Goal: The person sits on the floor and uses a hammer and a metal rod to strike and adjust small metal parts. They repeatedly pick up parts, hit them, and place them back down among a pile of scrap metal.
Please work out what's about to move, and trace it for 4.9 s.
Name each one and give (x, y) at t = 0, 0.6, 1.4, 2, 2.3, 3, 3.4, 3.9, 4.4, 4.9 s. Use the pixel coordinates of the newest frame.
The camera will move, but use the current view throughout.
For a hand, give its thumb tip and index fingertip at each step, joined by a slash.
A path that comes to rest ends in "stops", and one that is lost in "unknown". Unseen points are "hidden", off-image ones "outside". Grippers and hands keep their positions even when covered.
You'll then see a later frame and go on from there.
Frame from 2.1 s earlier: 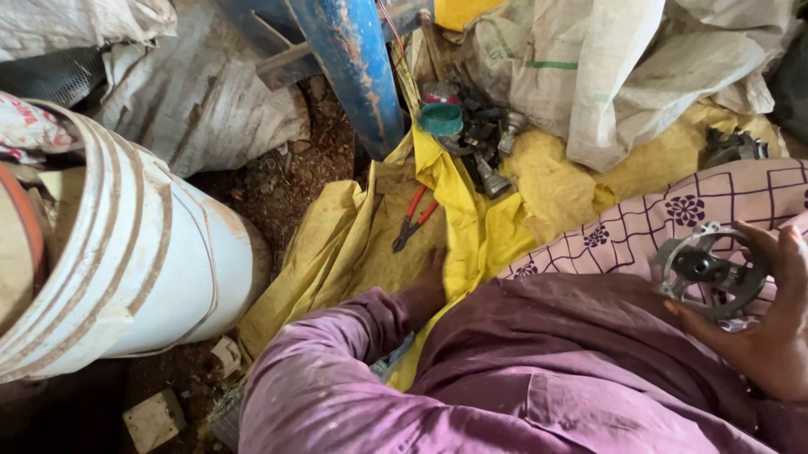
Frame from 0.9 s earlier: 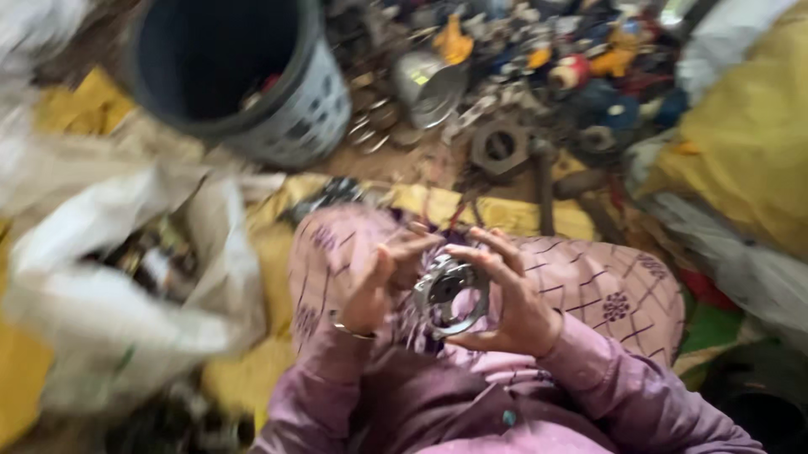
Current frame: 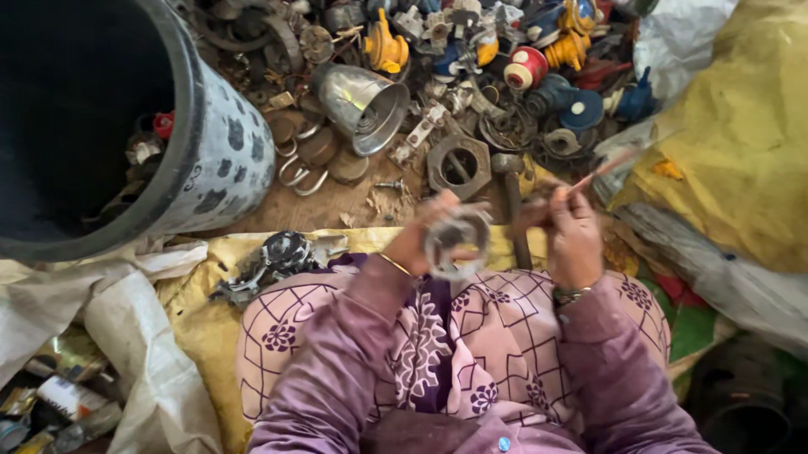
round metal motor housing: (456, 245) (429, 203) (453, 213) (457, 214) (458, 215) (455, 206) (449, 203) (446, 202) stops
long red screwdriver: (583, 182) (526, 261) (498, 286) (503, 287) (505, 289) (505, 275) (504, 259) (510, 264) (512, 264) (516, 260)
left hand: (448, 203)/(475, 209) (399, 163)/(454, 163) (440, 168)/(481, 191) (448, 169)/(487, 191) (449, 172)/(488, 192) (452, 172)/(476, 178) (439, 168)/(467, 172) (436, 172)/(464, 167) (429, 175)/(456, 164) (429, 172)/(459, 161)
right hand: (550, 196)/(532, 191) (530, 299)/(514, 278) (539, 326)/(515, 299) (542, 320)/(516, 296) (545, 318)/(517, 297) (542, 303)/(519, 283) (533, 297)/(523, 262) (546, 293)/(534, 270) (558, 294)/(543, 267) (570, 286)/(566, 274)

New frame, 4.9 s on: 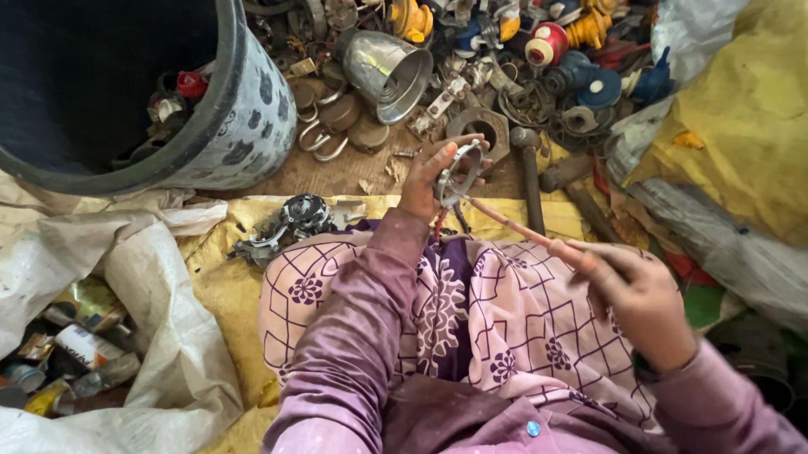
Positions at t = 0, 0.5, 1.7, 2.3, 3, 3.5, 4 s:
round metal motor housing: (460, 174) (454, 167) (483, 204) (500, 213) (499, 206) (494, 200) (490, 197)
long red screwdriver: (530, 235) (529, 230) (515, 280) (525, 256) (507, 228) (554, 216) hidden
left hand: (448, 144)/(476, 136) (440, 139)/(471, 129) (501, 191)/(511, 186) (515, 194)/(522, 191) (488, 169)/(511, 183) (482, 160)/(511, 173) (476, 159)/(512, 171)
right hand: (583, 259)/(579, 249) (585, 259)/(575, 251) (513, 267)/(502, 278) (512, 258)/(529, 261) (493, 219)/(493, 205) (525, 210)/(531, 207) (544, 197)/(556, 180)

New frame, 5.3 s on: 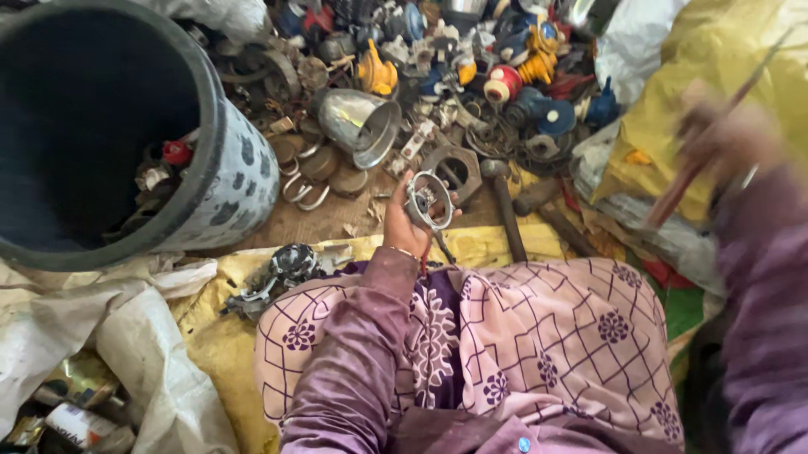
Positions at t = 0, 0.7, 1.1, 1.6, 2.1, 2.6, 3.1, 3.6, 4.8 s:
round metal motor housing: (429, 202) (435, 207) (463, 212) (467, 210) (454, 210) (491, 224) (507, 216) (517, 215) (521, 217)
long red screwdriver: (713, 139) (548, 300) (529, 276) (506, 243) (540, 241) (540, 214) (539, 200) (545, 197) (549, 200)
left hand: (402, 177)/(424, 178) (417, 185)/(440, 172) (478, 246)/(464, 175) (486, 239)/(440, 163) (425, 194)/(463, 184) (478, 209)/(485, 203) (518, 225)/(497, 198) (537, 240)/(500, 197) (542, 244)/(507, 198)
right hand: (677, 106)/(673, 111) (541, 296)/(526, 275) (523, 272)/(515, 250) (514, 247)/(509, 220) (537, 270)/(536, 234) (512, 226)/(518, 223) (516, 213)/(509, 213) (530, 210)/(517, 196) (538, 210)/(520, 204)

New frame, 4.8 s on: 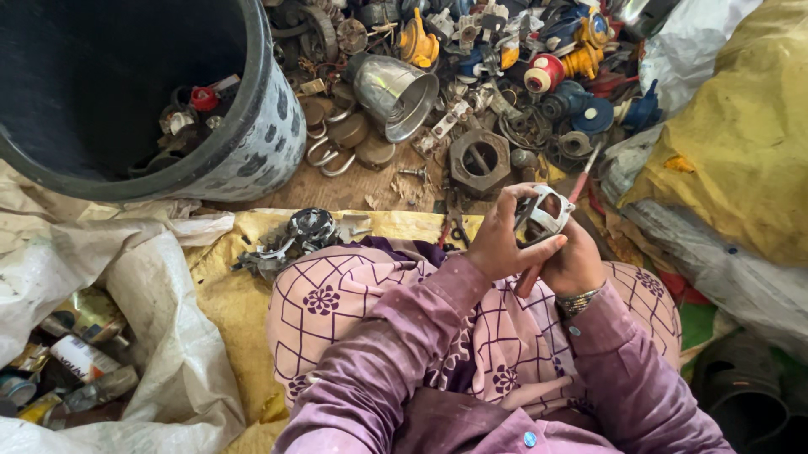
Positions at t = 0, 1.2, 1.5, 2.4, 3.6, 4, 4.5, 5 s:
round metal motor housing: (543, 212) (525, 205) (528, 208) (531, 213) (534, 214) (532, 212) (407, 223) (314, 231)
long red screwdriver: (572, 199) (550, 207) (548, 206) (537, 219) (539, 220) (541, 226) (532, 254) (512, 219)
left hand: (562, 241)/(534, 190) (539, 225)/(515, 189) (537, 229)/(512, 195) (535, 236)/(512, 200) (537, 239)/(516, 201) (538, 233)/(515, 195) (354, 221)/(322, 192) (442, 244)/(422, 209)
right hand: (560, 208)/(542, 200) (542, 205)/(523, 196) (532, 205)/(520, 199) (527, 214)/(512, 208) (532, 214)/(517, 209) (535, 220)/(523, 215) (534, 230)/(526, 233) (509, 237)/(512, 221)

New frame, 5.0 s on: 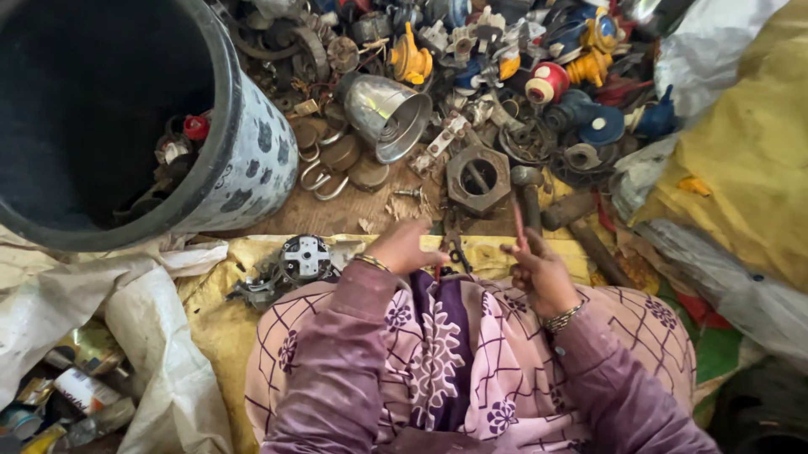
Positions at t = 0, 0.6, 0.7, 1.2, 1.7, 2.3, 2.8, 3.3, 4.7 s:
long red screwdriver: (520, 231) (547, 18) (546, 33) (543, 111) (503, 109) (519, 136) (526, 180) (532, 187) (531, 244)
cream plastic rotary switch: hidden hidden hidden hidden hidden (473, 174) (468, 204) (482, 200) (430, 207)
left hand: (446, 259)/(427, 223) (461, 259)/(444, 238) (458, 257)/(442, 233) (457, 256)/(439, 228) (458, 255)/(441, 226) (437, 183)/(446, 186) (442, 196)/(450, 191) (443, 185)/(458, 198) (419, 173)/(451, 171)
right hand: (517, 250)/(521, 232) (547, 24)/(550, 19) (536, 30)/(545, 28) (556, 125)/(562, 103) (487, 139)/(510, 126) (476, 185)/(485, 163) (475, 230)/(484, 194) (501, 222)/(500, 220) (560, 302)/(545, 253)

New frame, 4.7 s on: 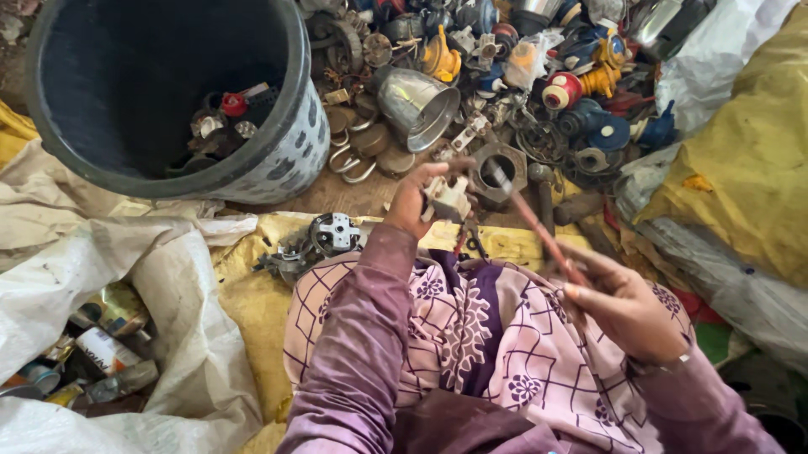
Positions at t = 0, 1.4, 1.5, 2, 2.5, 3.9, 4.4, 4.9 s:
long red screwdriver: (543, 237) (529, 290) (529, 290) (528, 280) (532, 277) (553, 284) stops
cream plastic rotary switch: (447, 199) (465, 232) (466, 232) (464, 235) (471, 232) (471, 217) stops
left hand: (439, 166)/(469, 166) (469, 199)/(486, 219) (469, 199)/(487, 221) (473, 203)/(483, 224) (479, 200)/(492, 223) (472, 185)/(486, 186) (480, 188)/(488, 196) (485, 190)/(492, 198)
right hand: (570, 290)/(555, 246) (573, 317)/(554, 312) (573, 316)/(554, 313) (575, 313)/(549, 298) (560, 318)/(554, 290) (593, 315)/(562, 301) (596, 314)/(568, 308) (599, 314)/(579, 316)

